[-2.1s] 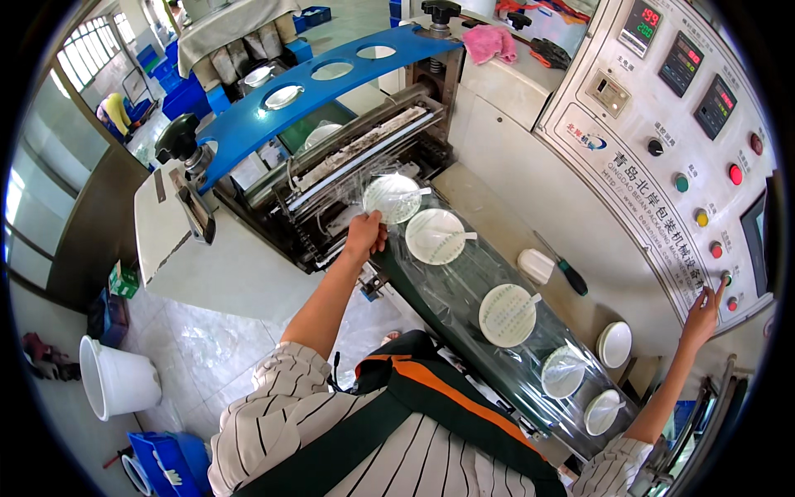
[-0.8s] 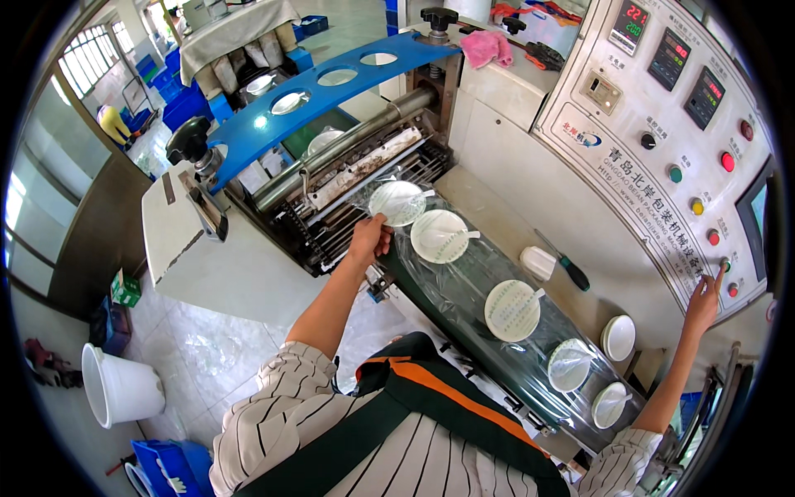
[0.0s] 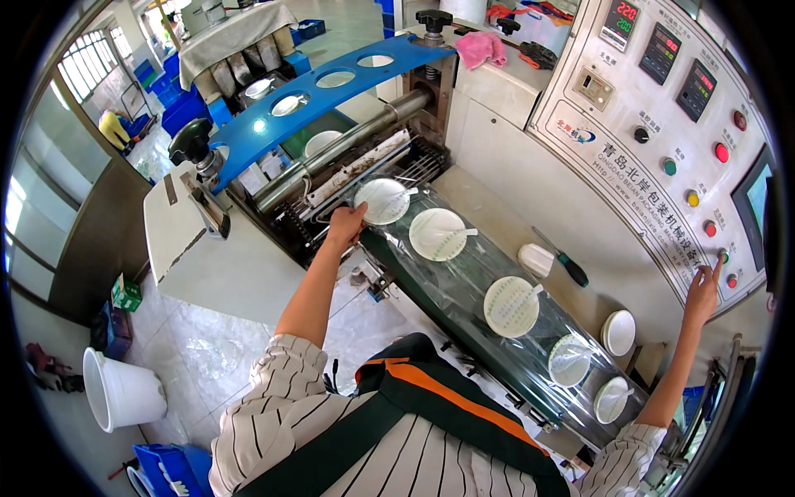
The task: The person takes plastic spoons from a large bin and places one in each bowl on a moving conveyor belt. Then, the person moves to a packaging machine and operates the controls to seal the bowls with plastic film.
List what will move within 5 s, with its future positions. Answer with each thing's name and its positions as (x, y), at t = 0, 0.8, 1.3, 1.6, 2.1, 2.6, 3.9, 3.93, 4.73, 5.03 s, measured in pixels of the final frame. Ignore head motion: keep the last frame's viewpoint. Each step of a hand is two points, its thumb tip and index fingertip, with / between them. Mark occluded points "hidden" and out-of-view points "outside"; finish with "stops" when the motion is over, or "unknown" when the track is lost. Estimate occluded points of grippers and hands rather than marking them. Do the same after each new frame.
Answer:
film-wrapped white bowl with spoon: (381, 201) (373, 193) (307, 132) stops
film-wrapped white bowl with spoon: (437, 234) (437, 234) (437, 234) (437, 234) (437, 234) (437, 234) (397, 205) stops
left hand: (366, 204)/(361, 224) (357, 201)/(361, 223) (437, 247)/(430, 256) (463, 282)/(455, 281) (442, 284)/(444, 259) (438, 277)/(437, 253) (394, 232)/(392, 219) (395, 232)/(393, 219) (469, 295)/(476, 279) (492, 352)/(495, 344)
right hand: (703, 271)/(703, 271) (696, 271)/(697, 269) (646, 239)/(657, 221) (658, 222)/(660, 218) (666, 227)/(668, 222) (666, 227)/(669, 225) (690, 259)/(699, 247) (691, 261)/(698, 250) (700, 255)/(703, 256) (695, 261)/(697, 259)

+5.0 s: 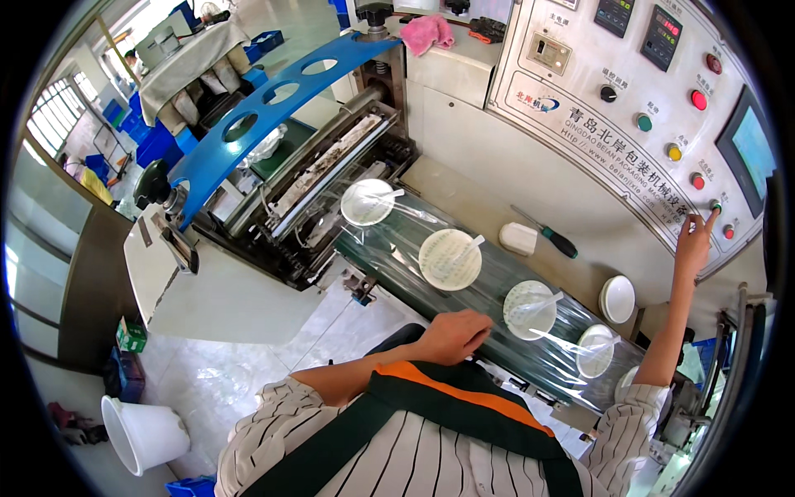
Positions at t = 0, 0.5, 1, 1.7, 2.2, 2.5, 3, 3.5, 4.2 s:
left hand: (486, 336)/(488, 329) (464, 340)/(477, 328) (459, 339)/(469, 329) (481, 350)/(484, 343) (483, 340)/(480, 336) (444, 266)/(448, 277) (440, 274)/(436, 283) (406, 338)/(418, 329) (402, 350)/(400, 346)
right hand: (690, 219)/(692, 217) (609, 165)/(617, 145) (645, 183)/(658, 167) (715, 217)/(714, 215) (713, 214)/(712, 210) stops

